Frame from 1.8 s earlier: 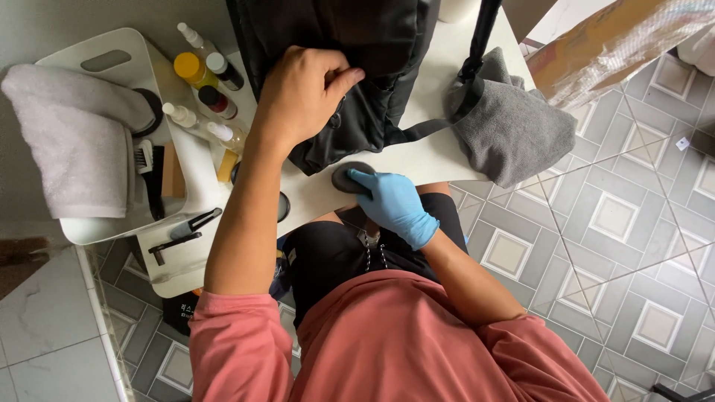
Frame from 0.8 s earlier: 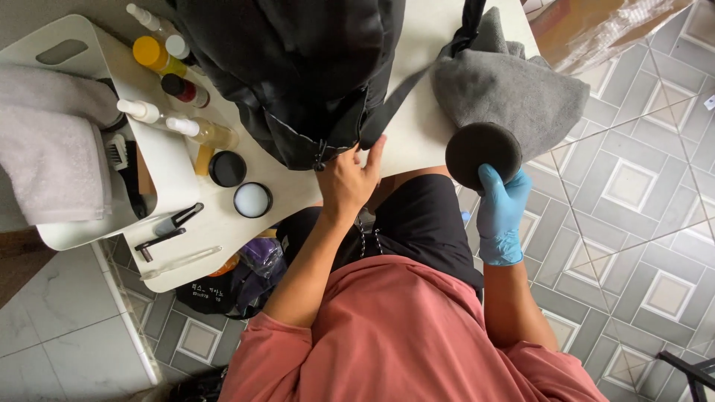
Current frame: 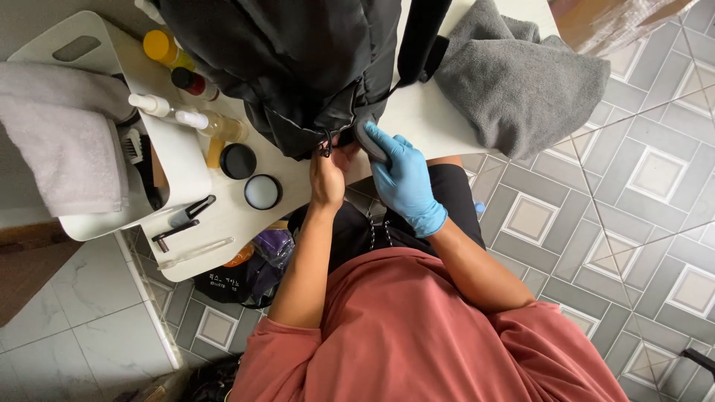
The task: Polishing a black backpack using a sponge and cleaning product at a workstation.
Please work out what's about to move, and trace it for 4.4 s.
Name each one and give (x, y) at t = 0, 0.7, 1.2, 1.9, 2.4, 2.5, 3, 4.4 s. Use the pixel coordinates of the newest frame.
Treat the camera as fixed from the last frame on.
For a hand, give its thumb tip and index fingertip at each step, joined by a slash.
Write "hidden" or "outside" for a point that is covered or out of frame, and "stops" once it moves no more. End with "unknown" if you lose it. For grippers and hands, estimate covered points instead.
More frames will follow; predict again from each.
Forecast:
black backpack: (293, 47) (303, 49) (301, 56) (298, 49) (296, 13) (305, 0) (305, 21) (305, 21)
round dark sponge pad: (371, 138) (415, 128) (398, 150) (386, 146) (391, 165) (417, 155) (496, 145) (228, 224)
left hand: (332, 133)/(350, 121) (332, 146)/(349, 136) (328, 141)/(350, 138) (255, 156)/(314, 161) (250, 161)/(315, 162) (300, 170)/(335, 163) (263, 202)/(273, 184) (144, 311)/(166, 282)
right hand: (378, 156)/(369, 123) (422, 145)/(416, 109) (410, 158)/(400, 147) (385, 151)/(369, 126) (389, 167)/(376, 142) (413, 164)/(407, 137) (489, 160)/(494, 137) (231, 234)/(197, 211)

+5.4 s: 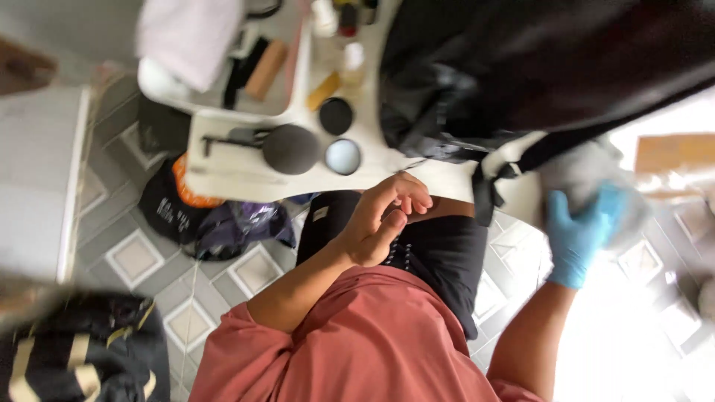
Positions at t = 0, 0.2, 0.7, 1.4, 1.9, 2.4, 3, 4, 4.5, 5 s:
gray microfiber cloth: (590, 188) (587, 190) (530, 224) (617, 227) (593, 234) (561, 199) (573, 213) (534, 258) (642, 283) (708, 272)
left hand: (399, 213)/(424, 204) (470, 214)/(485, 205) (543, 244)/(541, 199) (532, 291)/(583, 267) (511, 227)/(570, 229) (500, 190)/(590, 172) (500, 213)/(583, 242) (529, 240)/(546, 226) (504, 225)/(534, 232) (531, 331)/(569, 319)
right hand: (565, 192)/(603, 195) (610, 218)/(606, 223) (549, 286)/(591, 245) (650, 214)/(675, 217) (616, 231)/(660, 232) (526, 230)/(558, 210) (569, 203)/(584, 212) (519, 278)/(582, 229) (549, 291)/(551, 269) (714, 254)/outside

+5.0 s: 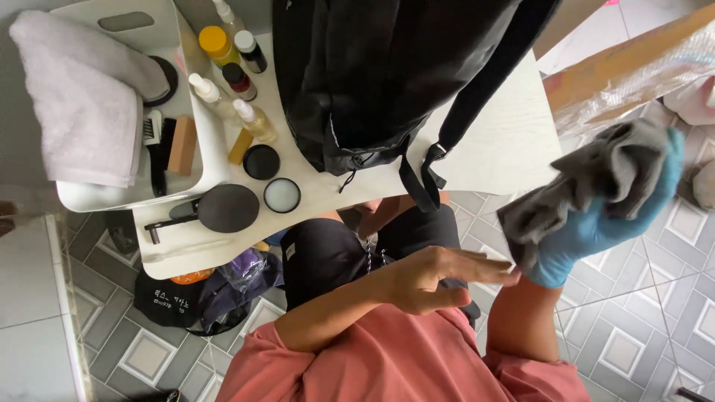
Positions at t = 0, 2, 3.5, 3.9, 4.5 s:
black backpack: (391, 56) hidden (467, 109) (413, 85) (399, 95)
gray microfiber cloth: (592, 188) (518, 167) stops
left hand: (471, 298)/(509, 272) (315, 193)/(312, 174) (318, 209)/(324, 172) (335, 230)/(313, 197) (332, 210)/(295, 189)

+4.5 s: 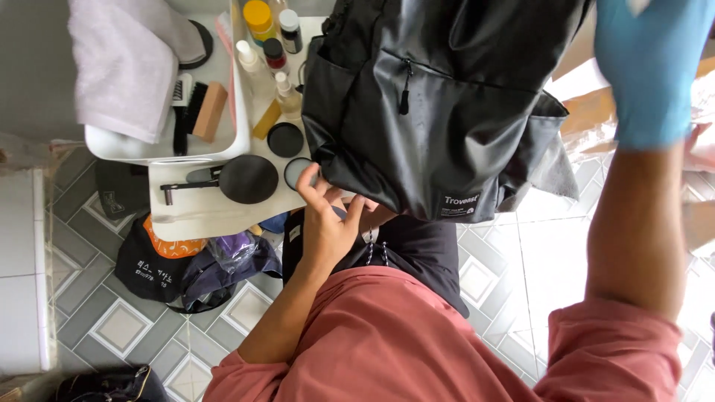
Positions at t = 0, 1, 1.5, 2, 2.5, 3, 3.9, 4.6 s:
black backpack: (441, 95) (429, 103) (427, 117) (422, 110) (421, 115) (421, 111) (431, 118) (431, 118)
round dark sponge pad: (248, 179) (248, 179) (248, 179) (248, 179) (248, 179) (248, 179) (248, 179) (280, 194)
left hand: (361, 194)/(330, 170) (355, 187)/(347, 178) (365, 181)/(359, 187) (373, 119)/(366, 134) (370, 114)/(363, 127) (365, 72)/(360, 87) (336, 178)/(316, 151) (261, 204)/(247, 196)

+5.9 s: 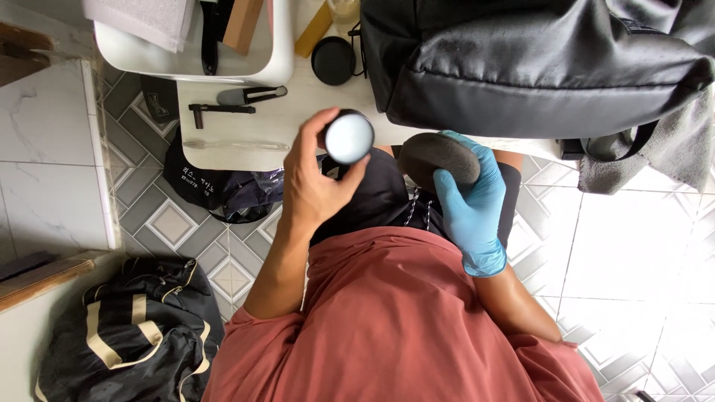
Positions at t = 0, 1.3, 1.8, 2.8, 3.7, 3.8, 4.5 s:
round dark sponge pad: (439, 161) (429, 183) (431, 174) (429, 169) (576, 184) (614, 186) (692, 180)
open black jar of white polish: (349, 138) (384, 183) (389, 176) (405, 176) (344, 117) (346, 113) (541, 149)
left hand: (365, 157)/(332, 108) (404, 205)/(397, 155) (416, 205)/(391, 142) (422, 192)/(401, 143) (349, 139)/(319, 94) (349, 135)/(319, 88) (640, 154)/(624, 126)
right hand: (438, 164)/(447, 145) (429, 179)/(417, 170) (431, 177)/(433, 148) (433, 184)/(424, 154) (613, 203)/(614, 168) (654, 207)/(662, 168) outside

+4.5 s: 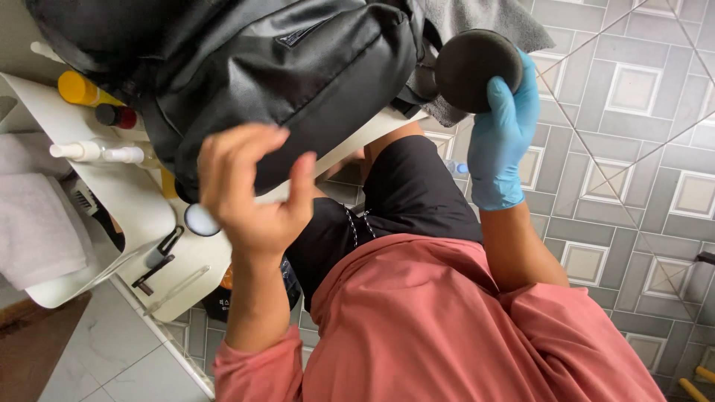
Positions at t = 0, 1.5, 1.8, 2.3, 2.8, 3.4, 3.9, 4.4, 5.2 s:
black backpack: (246, 67) (216, 48) (219, 52) (217, 52) (224, 48) (221, 47) (224, 47) (232, 56) (246, 72)
round dark sponge pad: (478, 71) (367, 109) (325, 123) (294, 124) (290, 134) (323, 173) (352, 169) (294, 213) (296, 215)
left hand: (303, 150)/(282, 138) outside (325, 1)/(351, 29) outside outside outside outside unknown
right hand: (492, 83)/(500, 48) (388, 131)/(374, 102) (330, 146)/(312, 127) (309, 154)/(274, 131) (305, 160)/(273, 147) (336, 169)/(310, 146) (360, 169)/(350, 146) (307, 212)/(294, 191) (301, 215)/(288, 178)

